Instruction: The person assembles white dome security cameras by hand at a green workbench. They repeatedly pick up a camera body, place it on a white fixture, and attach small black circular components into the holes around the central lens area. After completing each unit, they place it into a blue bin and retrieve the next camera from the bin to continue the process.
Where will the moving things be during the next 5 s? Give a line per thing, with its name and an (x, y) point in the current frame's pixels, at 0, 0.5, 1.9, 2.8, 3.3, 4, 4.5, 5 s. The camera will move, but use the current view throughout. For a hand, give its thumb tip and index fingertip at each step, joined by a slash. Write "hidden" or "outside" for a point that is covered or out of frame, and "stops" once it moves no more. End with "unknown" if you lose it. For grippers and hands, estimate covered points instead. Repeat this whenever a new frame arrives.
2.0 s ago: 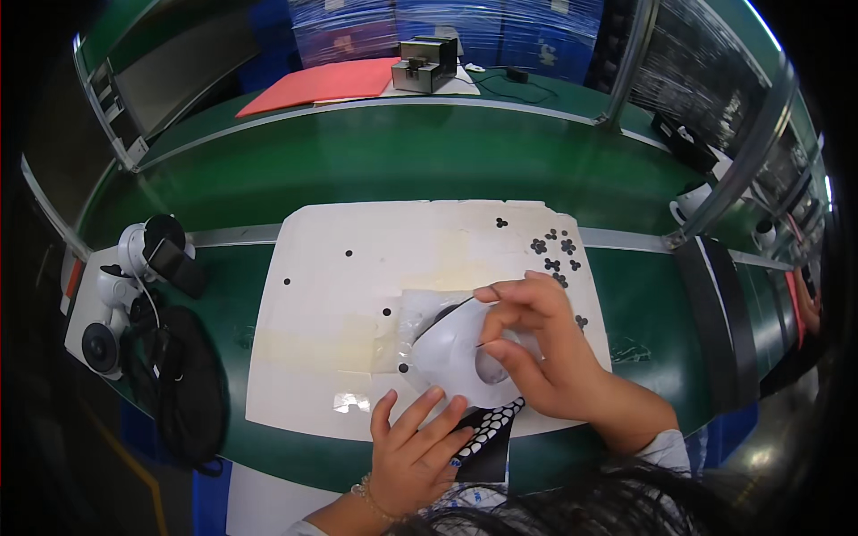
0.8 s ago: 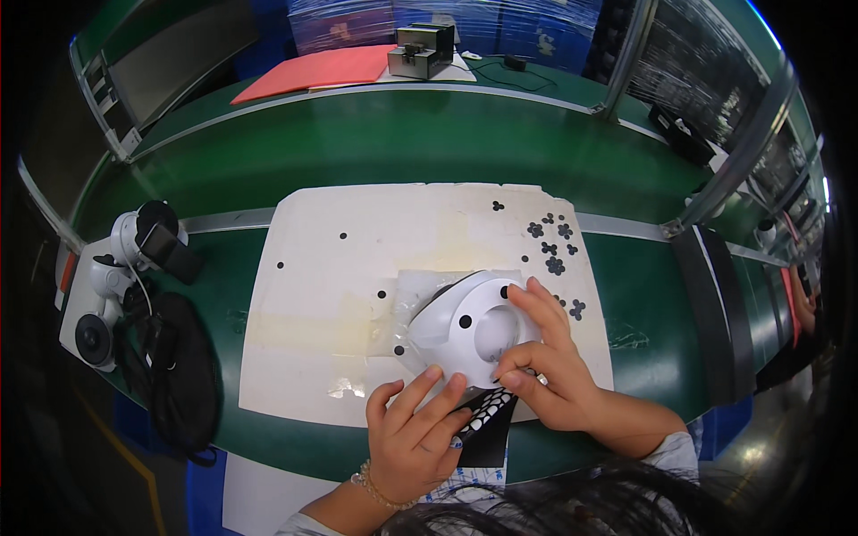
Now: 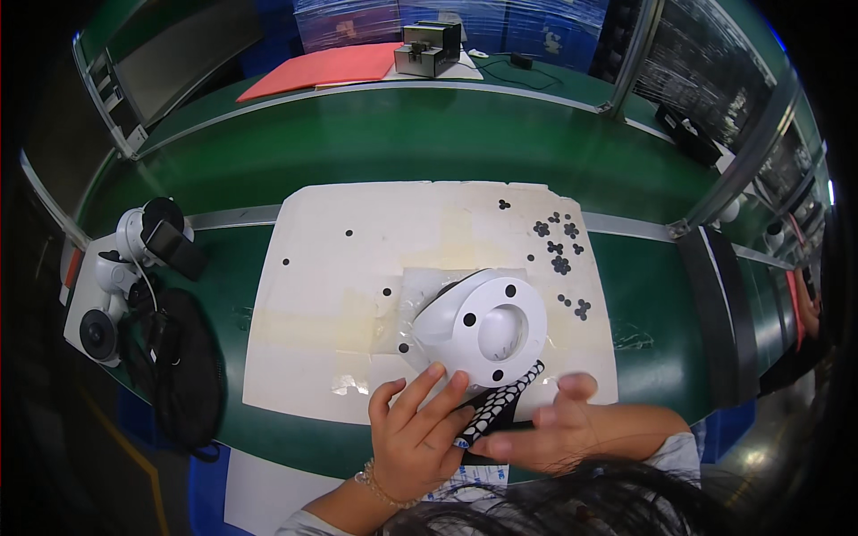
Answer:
white dome camera: (479, 328) (487, 324) (595, 160) (641, 190) (641, 190) (641, 190) (641, 190) hidden
black adhesive pad sheet: (496, 410) (492, 417) (353, 325) (344, 332) stops
white divider sheet: (275, 493) (275, 493) (275, 493) (298, 478) outside (47, 412) (73, 359) (76, 330)
left hand: (453, 426)/(465, 408) (457, 428)/(460, 411) (319, 298)/(284, 272) (300, 527)/outside outside (82, 454)/(83, 464) (93, 397)/(93, 408) (98, 362)/(114, 364)
right hand: (489, 437)/(482, 435) (541, 349)/(538, 341) (582, 191)/(583, 187) (563, 268)/(558, 262) (556, 260)/(553, 255) (609, 288)/(605, 286) (622, 322)/(619, 321) (622, 330)/(624, 323)

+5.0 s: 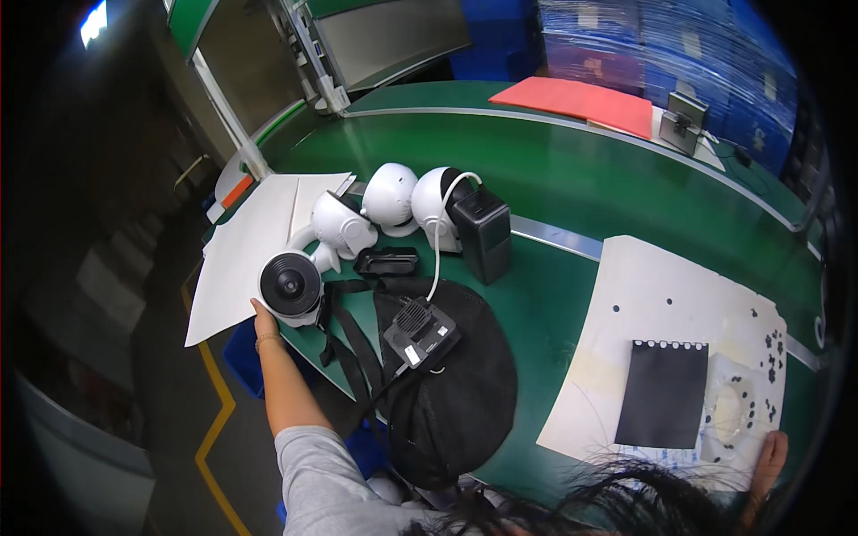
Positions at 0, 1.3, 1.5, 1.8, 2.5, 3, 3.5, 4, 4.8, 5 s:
white dome camera: hidden outside outside (537, 507) (621, 247) (609, 253) stops
white dome camera: hidden outside outside outside (454, 532) outside (546, 470) (599, 334) stops
white dome camera: hidden (414, 519) (414, 519) (414, 519) (414, 519) (414, 519) (416, 513) (417, 507) (337, 526) outside
left hand: (252, 297)/(269, 305) outside outside outside/(482, 503) (459, 525)/(409, 524) outside outside/(439, 483) (446, 498)/(406, 491) (369, 534)/(334, 510) outside/(534, 484)

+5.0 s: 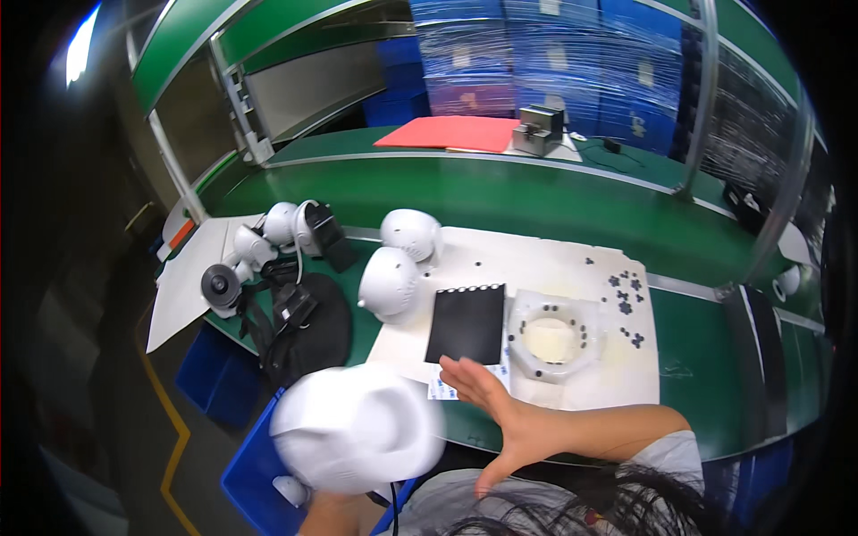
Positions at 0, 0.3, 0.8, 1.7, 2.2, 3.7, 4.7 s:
black adhesive pad sheet: (466, 324) (466, 324) (486, 330) (535, 385) (541, 388) (543, 393) (556, 403)
white dome camera: (357, 427) (583, 326) (571, 323) stops
left hand: (390, 442)/(364, 384) (519, 363)/(507, 307) (481, 306)/(479, 294) (506, 374)/(495, 358) (508, 374)/(492, 370) (527, 389)/(517, 378) (542, 409)/(547, 388)
right hand: (480, 493)/(460, 360) (587, 386)/(633, 272) (589, 356)/(588, 287) (585, 365)/(587, 340) (588, 370)/(589, 349) (575, 390)/(570, 365) (608, 316)/(631, 267)

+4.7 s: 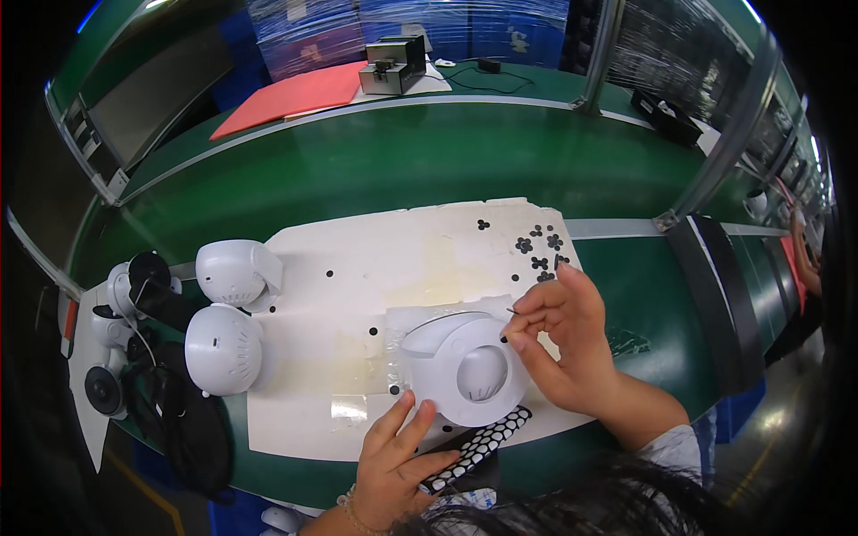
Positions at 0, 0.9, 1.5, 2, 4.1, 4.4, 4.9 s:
left hand: (458, 477)/(456, 449) (454, 467)/(458, 448) (454, 463)/(452, 446) (452, 464)/(453, 449) (458, 448)/(448, 438) stops
right hand: (520, 342)/(548, 268) (477, 356)/(471, 294) (492, 358)/(499, 300) (472, 352)/(433, 297) (514, 414)/(514, 403) (519, 389)/(515, 381) (508, 382)/(490, 361)

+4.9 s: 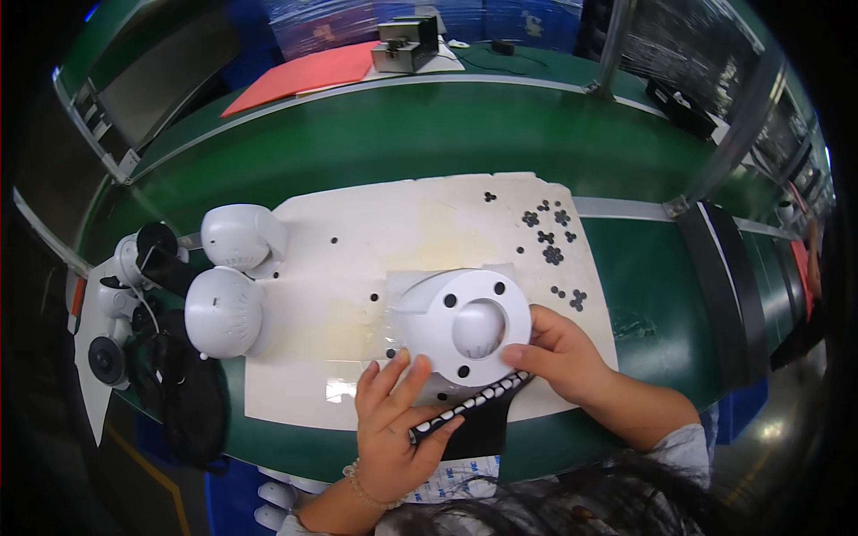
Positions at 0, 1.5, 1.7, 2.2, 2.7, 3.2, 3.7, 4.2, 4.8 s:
black adhesive pad sheet: (476, 418) (392, 505) (441, 453) (462, 424) (456, 431) (454, 426) (466, 435) (489, 412) (482, 417)
white dome camera: (224, 314) (345, 346) (446, 338) (467, 330) (467, 330) (467, 330) (467, 330) (470, 334) (466, 341)
white dome camera: (464, 327) (610, 150) stops
left hand: (454, 421)/(446, 409) (360, 523)/(365, 494) (406, 468)/(405, 438) (424, 426)/(407, 412) (433, 432)/(409, 421) (438, 432)/(421, 425) (451, 436)/(452, 418) (457, 429)/(461, 411) (441, 435)/(440, 395)
right hand: (508, 353)/(492, 331) (373, 294)/(371, 283) (500, 284)/(491, 277) (519, 350)/(529, 302) (501, 419)/(494, 413) (495, 454)/(480, 455) (485, 441)/(479, 413) (528, 301)/(542, 218) (515, 302)/(525, 226)

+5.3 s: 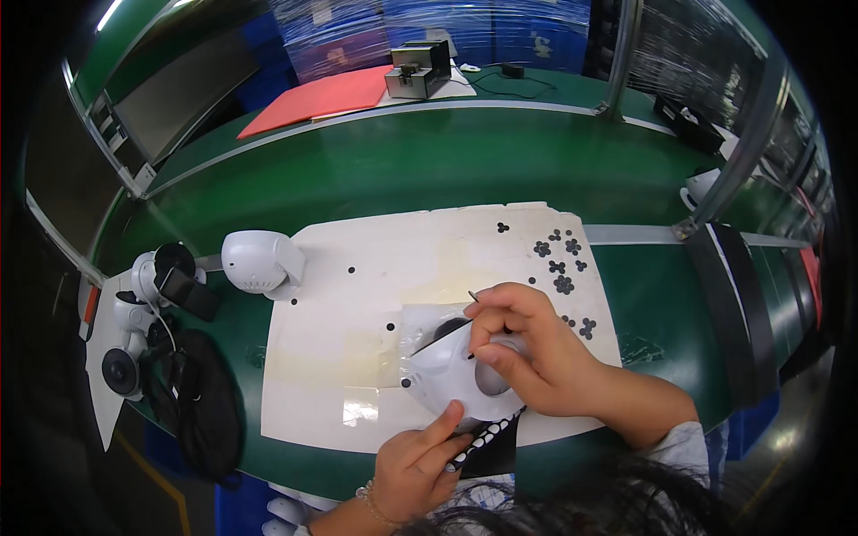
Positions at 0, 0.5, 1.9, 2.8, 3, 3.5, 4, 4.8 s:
black adhesive pad sheet: (488, 446) (487, 447) (484, 441) (492, 440) (493, 439) (493, 440) (469, 444) (381, 475)
white dome camera: (463, 371) (461, 369) (478, 364) (482, 364) (483, 364) (485, 364) (496, 298) (538, 180)
left hand: (453, 460)/(465, 434) (452, 462)/(466, 435) (454, 451)/(461, 433) (454, 450)/(457, 435) (453, 450)/(456, 435) (455, 449)/(456, 434) (435, 458)/(422, 447) (361, 483)/(346, 472)
right hand: (488, 355)/(478, 297) (497, 371)/(482, 364) (504, 465)/(505, 460) (538, 378)/(536, 372) (537, 381)/(535, 374) (538, 390)/(541, 377) (564, 264)/(551, 257) (274, 331)/(271, 299)

